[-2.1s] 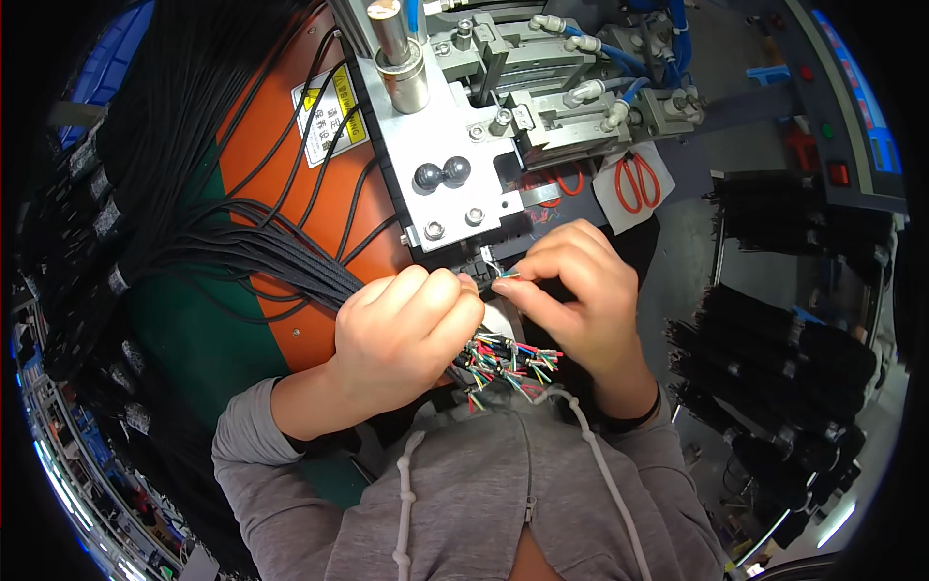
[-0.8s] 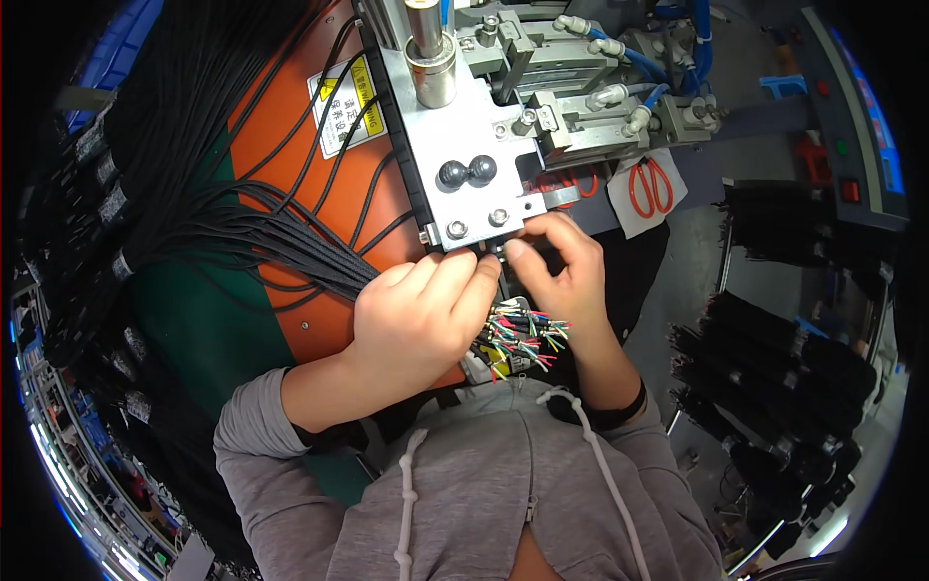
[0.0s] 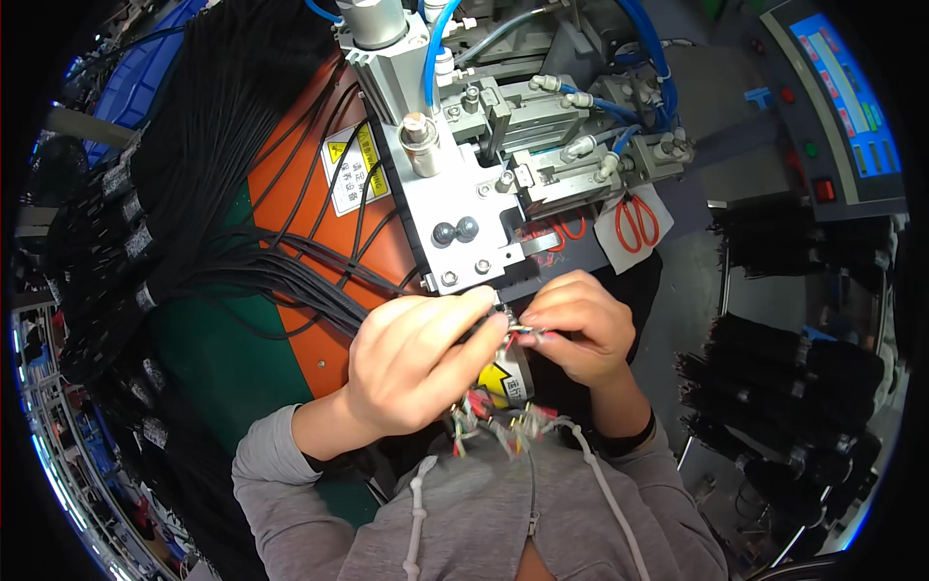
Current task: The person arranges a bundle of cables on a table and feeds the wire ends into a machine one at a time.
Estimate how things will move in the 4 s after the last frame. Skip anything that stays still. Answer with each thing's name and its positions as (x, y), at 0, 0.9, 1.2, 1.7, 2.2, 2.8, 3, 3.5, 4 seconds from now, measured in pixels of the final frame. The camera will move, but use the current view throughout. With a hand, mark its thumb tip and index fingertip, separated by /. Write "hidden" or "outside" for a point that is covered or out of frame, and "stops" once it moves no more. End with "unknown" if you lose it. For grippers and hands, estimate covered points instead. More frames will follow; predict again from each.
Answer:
bundle of black cables: (309, 289) (323, 298) (321, 296) (324, 300) (329, 307) (330, 313) (327, 304) (323, 297) (309, 294)
black cable with colored wire ends: (515, 330) (503, 321) (500, 315) (510, 316) (511, 303) (498, 295) (497, 292) (493, 294) hidden
left hand: (481, 340)/(492, 311) (479, 352)/(484, 326) (472, 353)/(485, 326) (470, 356)/(491, 312) (476, 338)/(508, 309) (470, 342)/(493, 302) (470, 334)/(485, 299) (446, 337)/(456, 313) (480, 341)/(488, 314)
right hand: (518, 341)/(524, 324) (501, 325)/(523, 311) (502, 323)/(524, 303) (528, 321)/(531, 310) (524, 298)/(523, 295) (512, 293)/(518, 291) (510, 288)/(517, 285) (507, 284)/(515, 279) (511, 351)/(512, 327)

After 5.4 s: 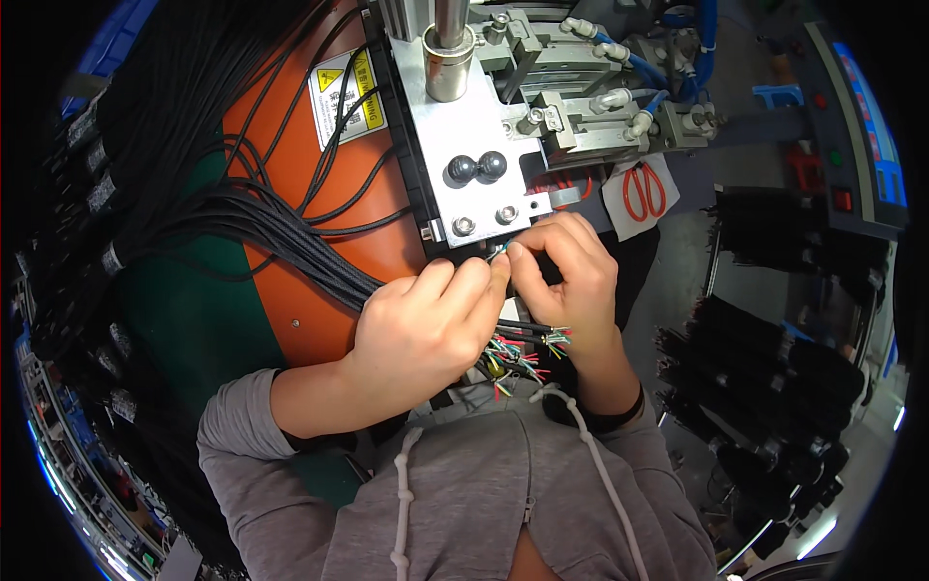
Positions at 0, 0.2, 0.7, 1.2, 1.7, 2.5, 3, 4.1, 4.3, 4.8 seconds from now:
bundle of black cables: (302, 251) (303, 253) (298, 238) (291, 255) (300, 251) (303, 254) (302, 253) (292, 235) (300, 229) (297, 245)
black cable with colored wire ends: hidden hidden hidden (541, 288) (513, 287) (504, 256) (501, 255) hidden hidden hidden
black cable with colored wire ends: hidden hidden hidden hidden hidden hidden hidden (519, 313) (526, 292) (514, 298)
left hand: (469, 307)/(501, 261) (467, 302)/(499, 256) (461, 291)/(478, 260) (503, 320)/(519, 285) (492, 315)/(488, 286) (469, 307)/(507, 270) (471, 297)/(488, 263) (483, 313)/(499, 288) (473, 317)/(487, 275) (496, 309)/(495, 289)
right hand: (518, 252)/(526, 251) (518, 256)/(527, 257) (509, 240)/(520, 243) (534, 301)/(549, 276) (507, 296)/(530, 279) (518, 255)/(527, 253) (517, 248)/(526, 249) (524, 322)/(536, 303) (531, 304)/(543, 282) (498, 308)/(526, 282)

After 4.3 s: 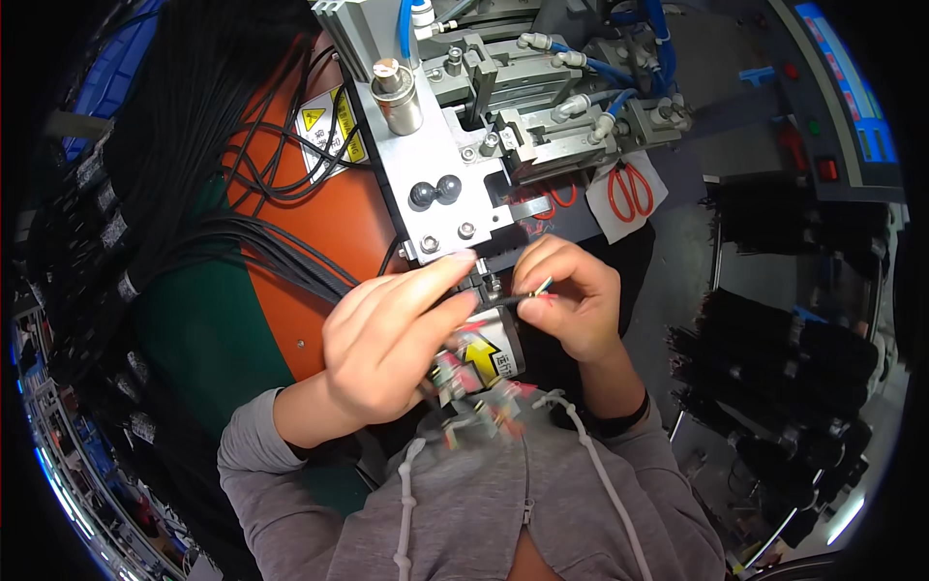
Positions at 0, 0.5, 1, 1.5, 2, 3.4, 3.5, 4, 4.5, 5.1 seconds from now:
bundle of black cables: (295, 259) (293, 273) (297, 272) (303, 285) (301, 275) (290, 273) (293, 275) (296, 279) (301, 289) (299, 272)
black cable with colored wire ends: (504, 301) (491, 307) (494, 302) (485, 267) (484, 267) hidden hidden hidden hidden hidden
black cable with colored wire ends: hidden hidden hidden hidden hidden (492, 315) (493, 310) (503, 294) (486, 268) (476, 266)
left hand: (456, 327)/(462, 288) (476, 318)/(472, 300) (466, 332)/(471, 290) (454, 321)/(481, 273) (448, 304)/(469, 272) (475, 326)/(466, 302) (476, 326)/(468, 304) (452, 327)/(481, 288) (446, 323)/(479, 272) (450, 308)/(466, 275)
right hand: (512, 311)/(522, 290) (478, 317)/(500, 291) (514, 306)/(524, 293) (498, 265)/(507, 265) (490, 266)/(500, 264) (485, 315)/(505, 291) (480, 329)/(499, 304) (514, 301)/(527, 291) (500, 268)/(506, 268) (492, 254)/(501, 256)

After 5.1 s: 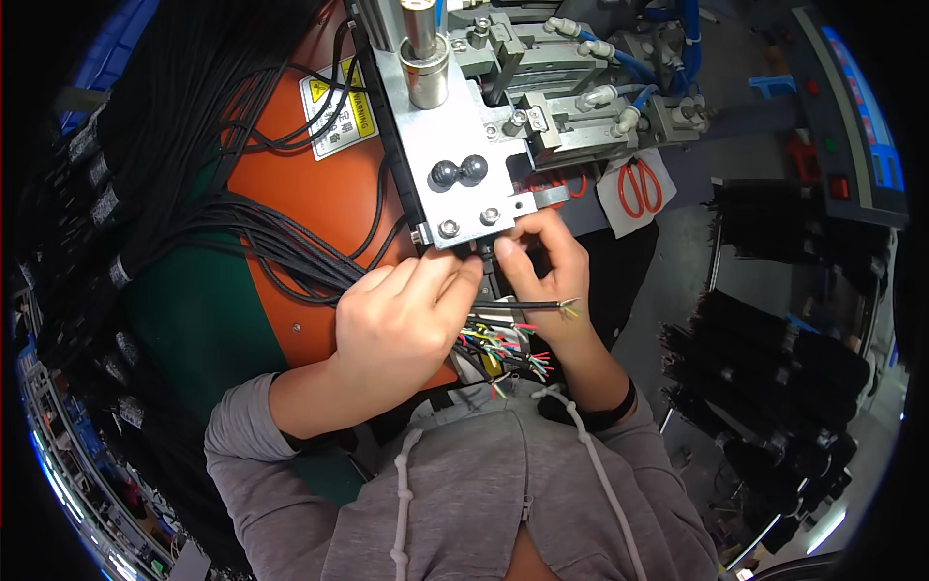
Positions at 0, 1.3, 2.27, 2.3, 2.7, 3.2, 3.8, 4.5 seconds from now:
left hand: (456, 295)/(475, 261) (458, 298)/(461, 282) (459, 300)/(479, 261) (459, 299)/(479, 260) (459, 294)/(479, 258) (434, 294)/(434, 268) (484, 311)/(485, 281) (453, 306)/(490, 270)
right hand: (501, 240)/(511, 242) (498, 274)/(517, 267) (508, 254)/(515, 254) (508, 255)/(515, 256) (502, 253)/(511, 248) (491, 281)/(495, 269) (515, 307)/(537, 274) (522, 280)/(534, 274)

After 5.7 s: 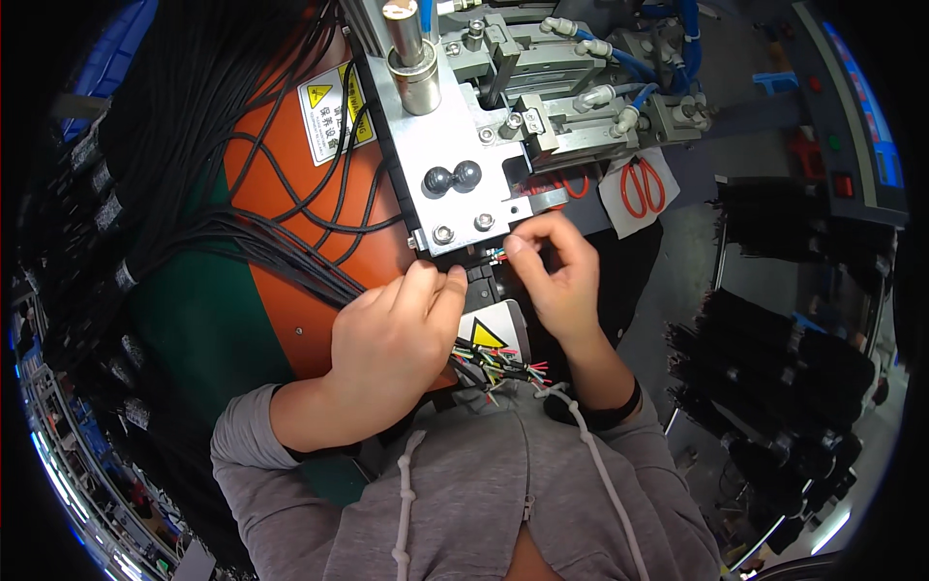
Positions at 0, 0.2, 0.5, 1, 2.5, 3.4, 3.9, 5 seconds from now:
black cable with colored wire ends: hidden (471, 330) (531, 312) (495, 298) (485, 254) hidden hidden hidden
black cable with colored wire ends: hidden hidden hidden hidden hidden (505, 303) (490, 283) (515, 280)
left hand: (446, 305)/(455, 275) (441, 298)/(447, 268) (491, 320)/(503, 291) (478, 312)/(478, 293) (456, 293)/(472, 264) (478, 315)/(485, 290) (448, 302)/(471, 269) (464, 306)/(511, 291)
right hand: (510, 245)/(514, 242) (490, 326)/(491, 321) (509, 321)/(522, 310) (485, 299)/(510, 282) (499, 245)/(512, 249) (498, 299)/(519, 277) (514, 283)/(524, 274) (526, 284)/(537, 279)

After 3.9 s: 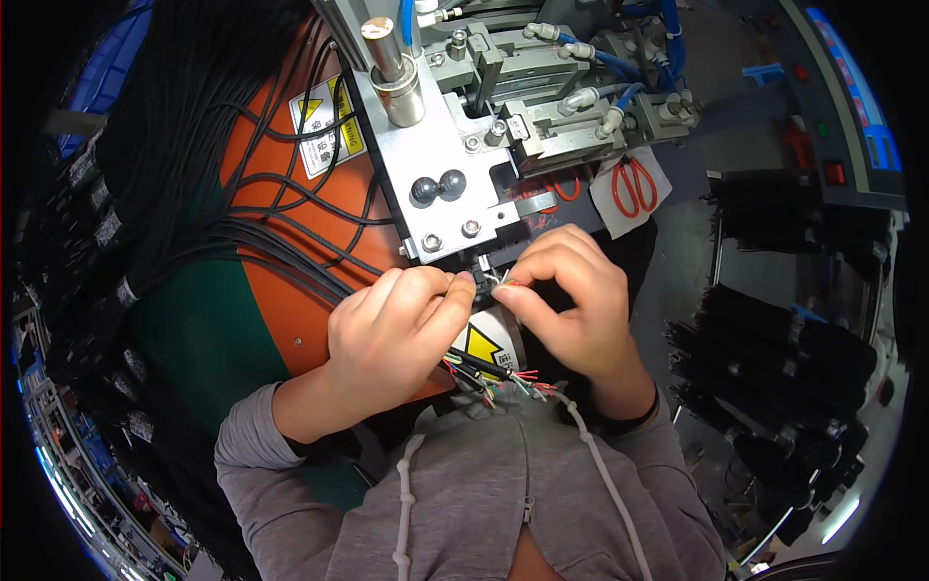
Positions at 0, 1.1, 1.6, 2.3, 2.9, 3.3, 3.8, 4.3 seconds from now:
black cable with colored wire ends: (483, 288) (507, 284) (486, 262) (480, 264) hidden hidden hidden hidden
black cable with colored wire ends: hidden hidden hidden hidden (498, 309) (492, 311) (478, 280) (502, 294)
left hand: (443, 308)/(463, 274) (459, 311)/(504, 295) (455, 311)/(472, 268) (441, 313)/(449, 283) (473, 326)/(472, 302) (475, 321)/(474, 297) (451, 309)/(465, 285) (458, 320)/(490, 287)
right hand: (506, 286)/(516, 278) (519, 288)/(530, 282) (501, 257)/(511, 259) (497, 260)/(502, 251) (494, 325)/(507, 298) (485, 326)/(506, 283) (500, 278)/(516, 270) (504, 307)/(515, 296)

